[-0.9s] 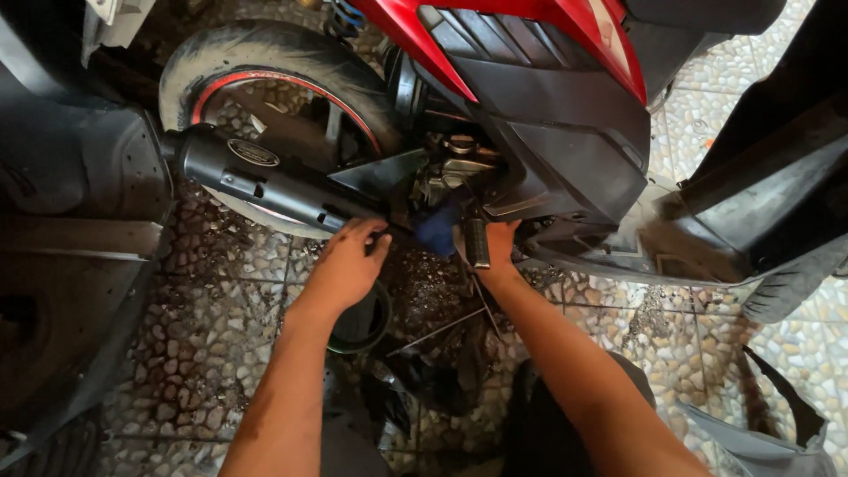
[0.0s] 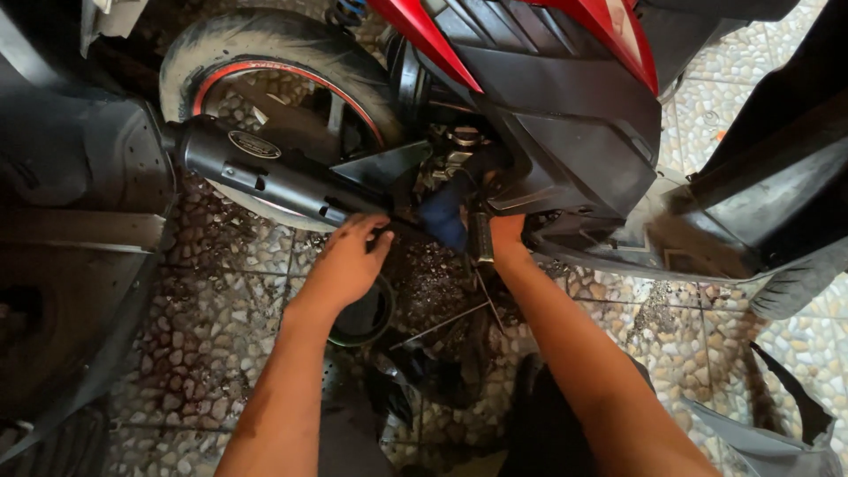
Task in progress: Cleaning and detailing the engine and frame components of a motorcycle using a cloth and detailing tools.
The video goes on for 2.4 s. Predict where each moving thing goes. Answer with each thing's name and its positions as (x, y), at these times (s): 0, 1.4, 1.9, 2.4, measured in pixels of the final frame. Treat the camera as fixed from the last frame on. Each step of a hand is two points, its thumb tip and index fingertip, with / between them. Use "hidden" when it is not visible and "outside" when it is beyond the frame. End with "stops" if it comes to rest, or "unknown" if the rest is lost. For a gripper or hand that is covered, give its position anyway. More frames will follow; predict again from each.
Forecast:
dark blue cloth: (445, 212) (434, 191) (442, 222) (428, 215)
right hand: (470, 202)/(483, 178) (423, 220)/(431, 188) (464, 219)/(481, 196) (447, 223)/(463, 203)

